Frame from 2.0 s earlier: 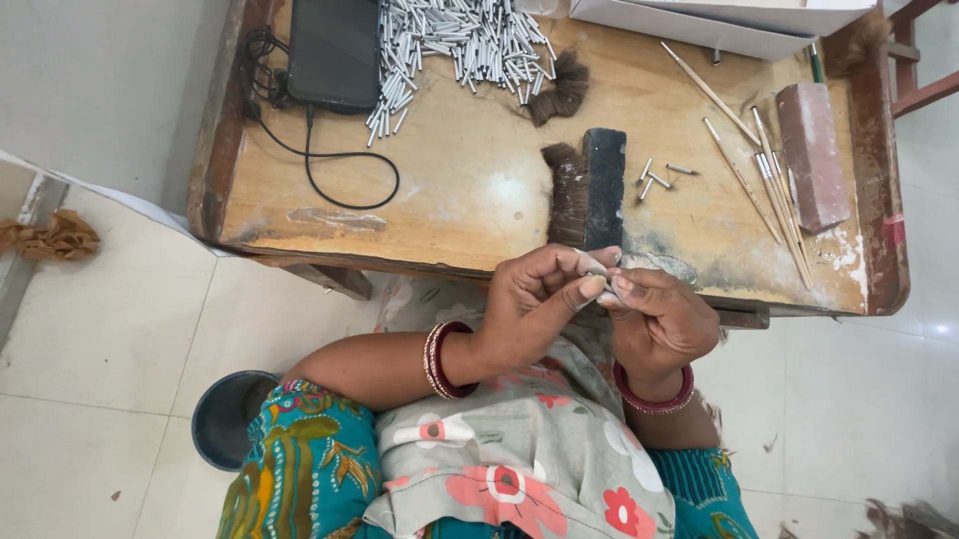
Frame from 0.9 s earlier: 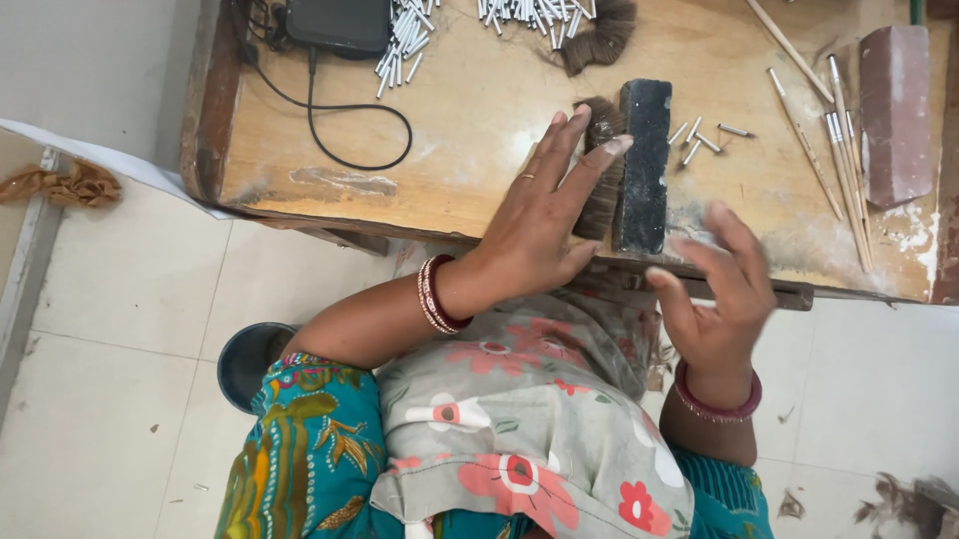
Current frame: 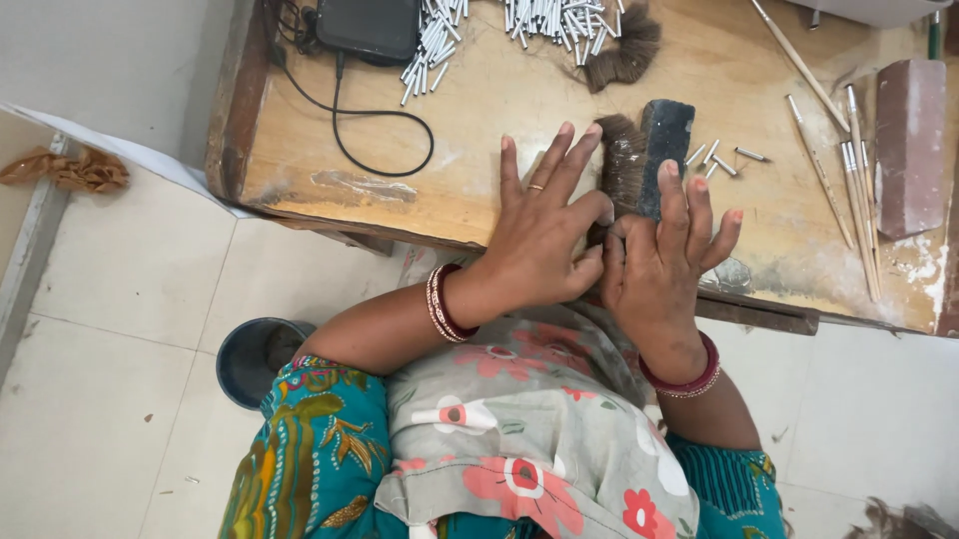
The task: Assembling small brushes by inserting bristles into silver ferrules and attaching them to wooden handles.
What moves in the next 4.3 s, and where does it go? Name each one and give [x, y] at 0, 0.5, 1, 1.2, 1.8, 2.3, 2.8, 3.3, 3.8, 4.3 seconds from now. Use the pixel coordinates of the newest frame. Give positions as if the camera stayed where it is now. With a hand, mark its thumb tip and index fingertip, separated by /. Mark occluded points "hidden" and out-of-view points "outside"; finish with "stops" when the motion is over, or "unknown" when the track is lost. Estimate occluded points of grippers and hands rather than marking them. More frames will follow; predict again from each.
silver ferrule: hidden hidden hidden hidden hidden hidden [666, 254] [655, 269] [656, 278] [657, 280]
small tuft of brown bristles: hidden [671, 272] [644, 279] [601, 224] [671, 288] [714, 289] [689, 267] [671, 285] [668, 288] hidden
left hand: [591, 249]/[597, 214] [604, 252]/[602, 225] [638, 278]/[627, 271] [610, 247]/[601, 248] [635, 261]/[617, 260] [453, 74]/[457, 60] [649, 240]/[654, 238] [633, 254]/[641, 249] [637, 271]/[640, 268] [640, 274]/[645, 268]
right hand: [613, 231]/[620, 236] [659, 251]/[669, 249] [644, 274]/[650, 271] [685, 273]/[686, 276] [654, 274]/[663, 272] [700, 277]/[705, 271] [697, 281]/[690, 266] [672, 289]/[691, 284] [672, 280]/[690, 283] [653, 283]/[677, 281]

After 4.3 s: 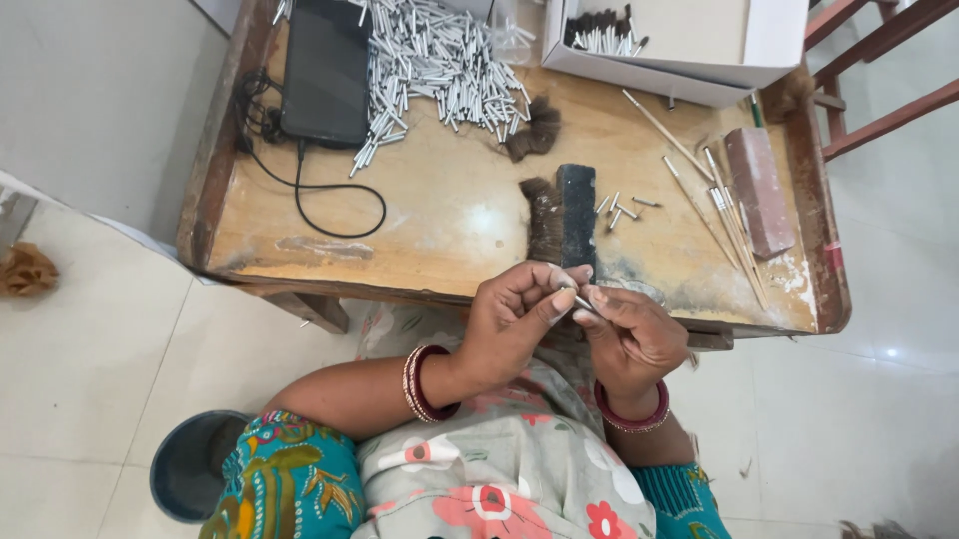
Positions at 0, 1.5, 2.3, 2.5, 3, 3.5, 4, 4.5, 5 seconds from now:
black rectangular block: [577, 220] [562, 233] [559, 223] stops
silver ferrule: [581, 301] [600, 204] stops
small tuft of brown bristles: hidden hidden hidden [541, 278] [570, 302] [548, 289] [596, 310] [630, 305] [601, 295]
left hand: [567, 298]/[571, 293] [566, 298]/[543, 211] [527, 295]/[522, 278] [528, 289]/[522, 279] [563, 309]/[551, 307] [543, 297]/[539, 302] [557, 292]/[551, 289] [399, 141]/[401, 128] [565, 273]/[571, 272]
right hand: [580, 305]/[599, 301] [568, 302]/[582, 280] [542, 280]/[551, 282] [549, 275]/[558, 280] [576, 311]/[589, 302] [572, 316]/[586, 290] [583, 303]/[591, 298] [614, 303]/[622, 297] [605, 305]/[604, 295]

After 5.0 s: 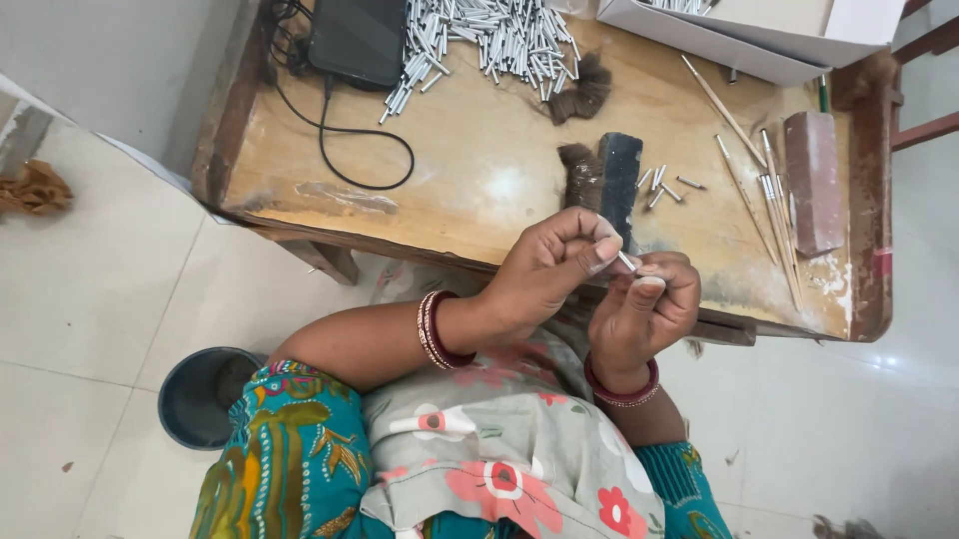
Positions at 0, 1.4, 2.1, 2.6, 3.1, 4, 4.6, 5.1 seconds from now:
black rectangular block: [617, 192] [617, 192] [617, 192] [623, 196] [650, 208] stops
silver ferrule: [625, 260] [629, 281] [625, 278] [681, 159] stops
small tuft of brown bristles: [643, 274] [629, 294] hidden hidden hidden hidden hidden hidden
small tuft of brown bristles: hidden hidden hidden hidden hidden [626, 292] [635, 299] [695, 293]
left hand: [608, 247]/[614, 247] [607, 279]/[610, 274] [599, 280]/[608, 275] [596, 272]/[606, 181] [543, 223]/[541, 169] [604, 277]/[589, 264] [612, 281]/[599, 285] [456, 72]/[455, 58]
right hand: [648, 285]/[645, 274] [634, 280]/[643, 282] [619, 276]/[633, 287] [604, 272]/[627, 249] [570, 251]/[576, 257] [621, 282]/[637, 284] [621, 288]/[629, 285] [678, 287]/[684, 279]

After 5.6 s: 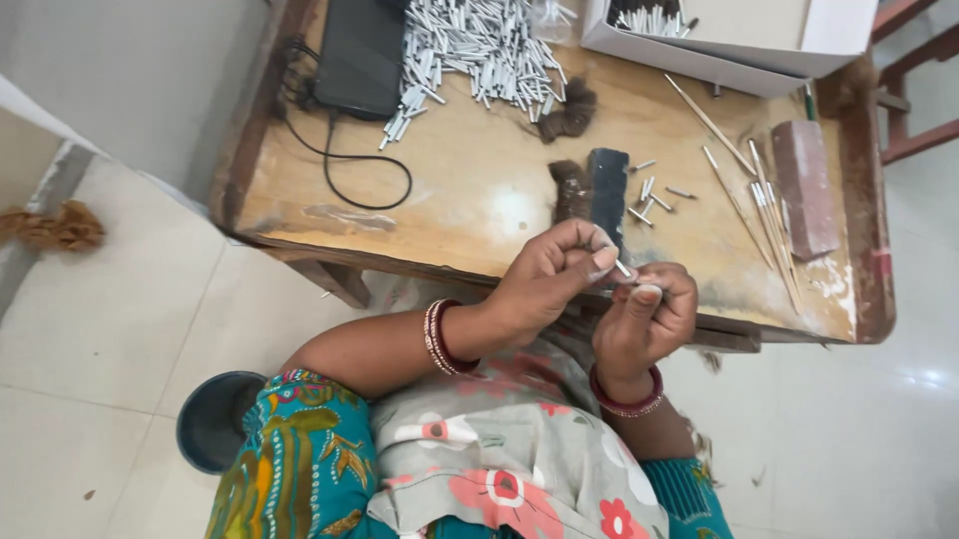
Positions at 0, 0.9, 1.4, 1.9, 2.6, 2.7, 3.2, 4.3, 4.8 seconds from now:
black rectangular block: [607, 201] [607, 201] [607, 201] [607, 201] [607, 201] [607, 201] [587, 222] [603, 213] [603, 213]
silver ferrule: [620, 266] [620, 271] [621, 282] [619, 289] [610, 291] [614, 283] [633, 222] stops
small tuft of brown bristles: [641, 281] [628, 289] [628, 296] hidden hidden hidden hidden hidden hidden
small tuft of brown bristles: hidden hidden hidden hidden hidden hidden hidden [621, 287] [615, 306]
left hand: [604, 255]/[608, 254] [599, 275]/[603, 268] [596, 282]/[597, 278] [598, 277]/[604, 273] [593, 285]/[604, 278] [582, 285]/[583, 254] [591, 293]/[581, 210] [557, 279]/[554, 265] [597, 290]/[586, 291]
right hand: [648, 294]/[646, 282] [610, 289]/[643, 279] [619, 290]/[643, 287] [618, 283]/[632, 282] [620, 282]/[628, 282] [630, 276]/[644, 276] [595, 294]/[612, 277] [606, 270]/[615, 270] [607, 295]/[615, 287]

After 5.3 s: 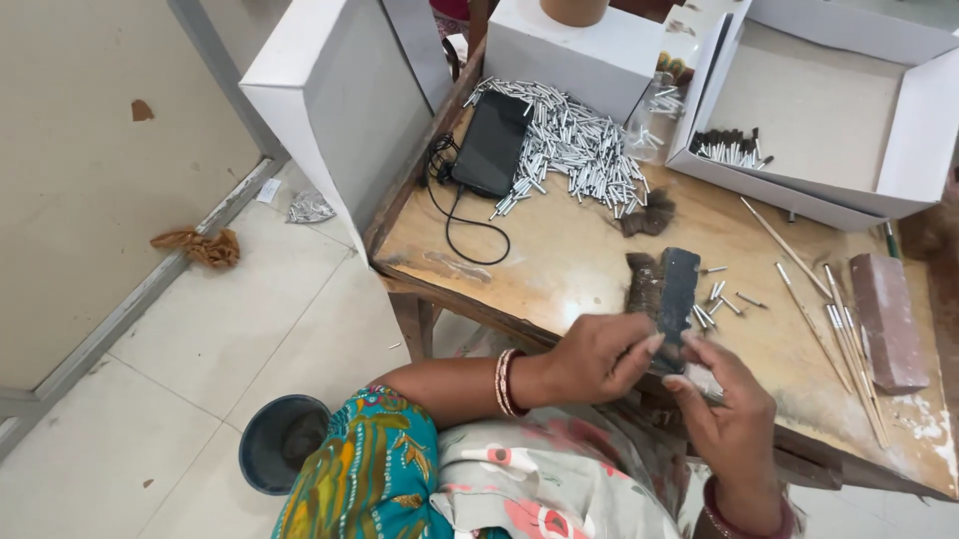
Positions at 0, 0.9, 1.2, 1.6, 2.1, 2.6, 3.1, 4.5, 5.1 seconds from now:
silver ferrule: hidden hidden hidden [685, 331] [685, 370] [687, 379] [677, 381] [729, 278] [729, 278]
small tuft of brown bristles: [664, 350] [733, 379] [736, 376] [720, 376] [699, 385] [691, 392] hidden hidden hidden
left hand: [654, 342]/[646, 344] [561, 188]/[565, 179] [553, 171]/[558, 164] [674, 325]/[680, 318] [665, 357]/[672, 356] [668, 376]/[675, 372] [657, 376]/[663, 372] [659, 347]/[653, 278] [609, 322]/[634, 279]
right hand: [674, 375]/[690, 351] [719, 371]/[727, 371] [716, 361]/[728, 361] [712, 378]/[713, 372] [706, 392]/[707, 385] [678, 386]/[700, 387] [674, 394]/[703, 387] [644, 381]/[672, 346] [635, 376]/[641, 349]

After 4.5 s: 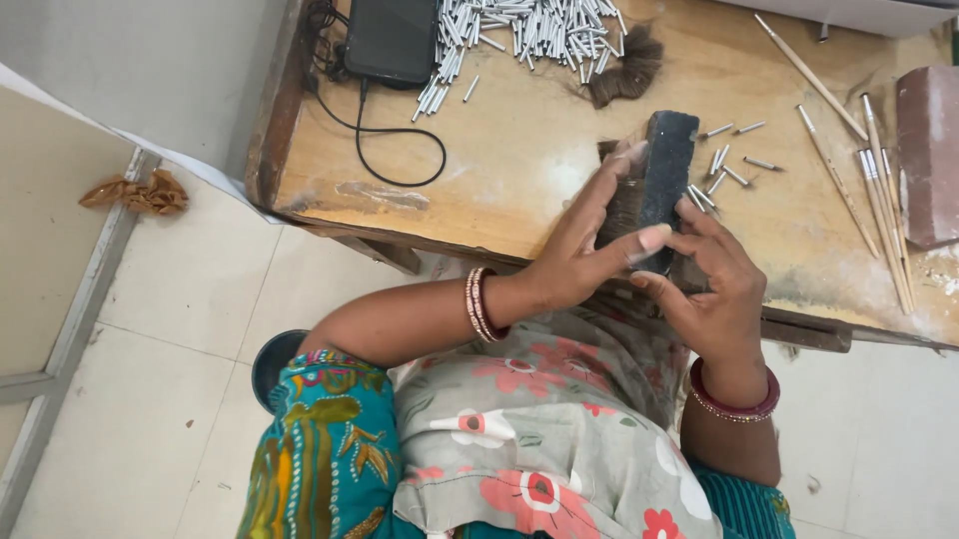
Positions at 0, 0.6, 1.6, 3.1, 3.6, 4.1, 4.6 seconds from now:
silver ferrule: hidden hidden hidden hidden [671, 266] [673, 280] [666, 287]
small tuft of brown bristles: hidden hidden [663, 272] [714, 298] [691, 281] [688, 295] [678, 299]
left hand: [651, 241]/[643, 151] [587, 222]/[619, 155] [599, 267]/[597, 253] [567, 157]/[591, 133] [650, 255]/[656, 252] [649, 268]/[656, 263] [646, 280]/[651, 277]
right hand: [635, 275]/[667, 231] [625, 271]/[631, 238] [651, 257]/[660, 257] [694, 281]/[704, 277] [698, 292]/[694, 276] [685, 287]/[705, 289] [676, 290]/[697, 293]

